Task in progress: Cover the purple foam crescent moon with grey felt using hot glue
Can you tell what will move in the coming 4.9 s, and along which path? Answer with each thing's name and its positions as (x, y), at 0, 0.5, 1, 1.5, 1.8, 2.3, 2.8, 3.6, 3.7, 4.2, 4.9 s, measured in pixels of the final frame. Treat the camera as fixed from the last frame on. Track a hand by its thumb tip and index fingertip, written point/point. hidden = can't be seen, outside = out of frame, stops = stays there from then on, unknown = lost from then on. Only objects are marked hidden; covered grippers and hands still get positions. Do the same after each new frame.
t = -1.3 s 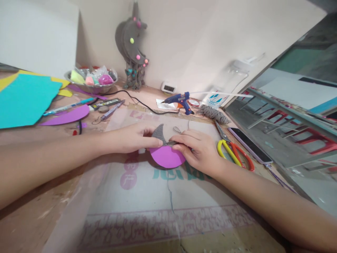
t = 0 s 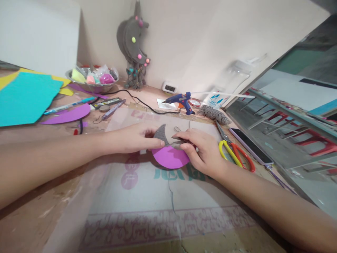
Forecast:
right hand: (180, 145)/(174, 139) (176, 152)/(170, 151) (176, 145)/(171, 147) (181, 150)/(176, 148) (179, 138)/(183, 142) (175, 152)/(171, 152) (174, 151)/(171, 152) (178, 148)/(176, 141) stops

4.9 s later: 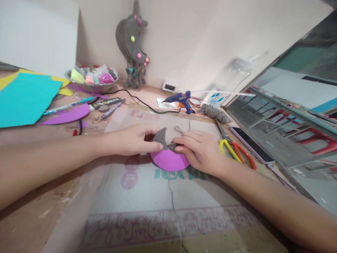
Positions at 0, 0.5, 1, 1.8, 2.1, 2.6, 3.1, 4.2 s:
small metal thread snips: (176, 146) (177, 144) (176, 145) (179, 143) (178, 144) (177, 145) (178, 143) (183, 146)
right hand: (176, 147)/(174, 143) (178, 147)/(175, 142) (175, 148)/(173, 142) (178, 146)/(174, 140) (178, 148)/(175, 141) (176, 149)/(173, 141) (178, 146)/(175, 140) (172, 147)/(171, 150)

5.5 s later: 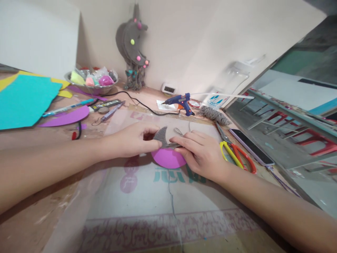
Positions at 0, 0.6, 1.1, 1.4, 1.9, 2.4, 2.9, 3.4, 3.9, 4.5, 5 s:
small metal thread snips: (176, 145) (175, 146) (175, 146) (175, 146) (178, 144) (175, 146) (174, 148) (175, 147) (174, 147) (183, 148) (182, 150)
right hand: (177, 149)/(171, 140) (177, 149)/(171, 141) (176, 149)/(170, 141) (175, 149)/(170, 141) (176, 148)/(171, 138) (175, 150)/(169, 140) (175, 150)/(169, 143) (175, 151)/(170, 141) (174, 151)/(169, 143) (172, 151)/(173, 143) (173, 153)/(169, 154)

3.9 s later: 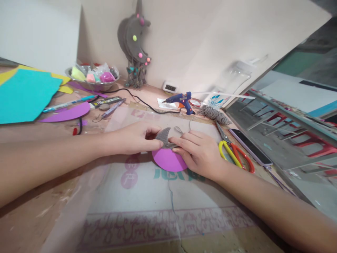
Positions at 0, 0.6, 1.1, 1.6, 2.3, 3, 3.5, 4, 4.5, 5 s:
small metal thread snips: (175, 145) (183, 146) (182, 148) (184, 147) (180, 149) (179, 148) (191, 138) (207, 123) (178, 144) (177, 142)
right hand: (175, 149)/(170, 141) (172, 149)/(174, 142) (173, 151)/(169, 152) (177, 151)/(171, 151) (176, 152)/(174, 153) (172, 149)/(176, 154) (183, 134)/(186, 142) (208, 130)/(196, 116) (179, 147)/(175, 137) (179, 146)/(175, 138)

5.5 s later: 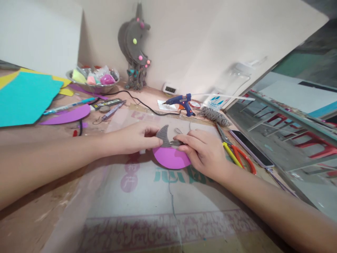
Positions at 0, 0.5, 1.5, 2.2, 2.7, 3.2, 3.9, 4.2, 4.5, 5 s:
small metal thread snips: (180, 143) (177, 144) (177, 145) (178, 144) (184, 145) (183, 156) (183, 155) (182, 155) (181, 154) (179, 145)
right hand: (180, 147)/(176, 139) (178, 148)/(174, 139) (177, 149)/(174, 141) (177, 148)/(175, 139) (177, 153)/(178, 140) (184, 154)/(181, 156) (184, 152)/(181, 154) (183, 152)/(179, 153) (181, 152)/(179, 151) (177, 148)/(173, 140)

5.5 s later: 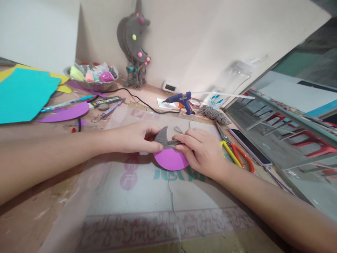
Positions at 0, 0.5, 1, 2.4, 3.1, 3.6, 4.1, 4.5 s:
small metal thread snips: (177, 144) (180, 144) (176, 144) (182, 145) (183, 153) (184, 144) (177, 144) (176, 144)
left hand: (161, 149)/(163, 150) (162, 148)/(162, 150) (162, 149)/(162, 150) (160, 145)/(160, 149) (168, 139)/(156, 147) (163, 142)/(155, 147) stops
right hand: (177, 146)/(174, 139) (178, 148)/(175, 139) (177, 147)/(174, 139) (175, 151)/(176, 141) (184, 152)/(180, 151) (178, 148)/(179, 141) (178, 147)/(175, 140) (177, 148)/(174, 140)

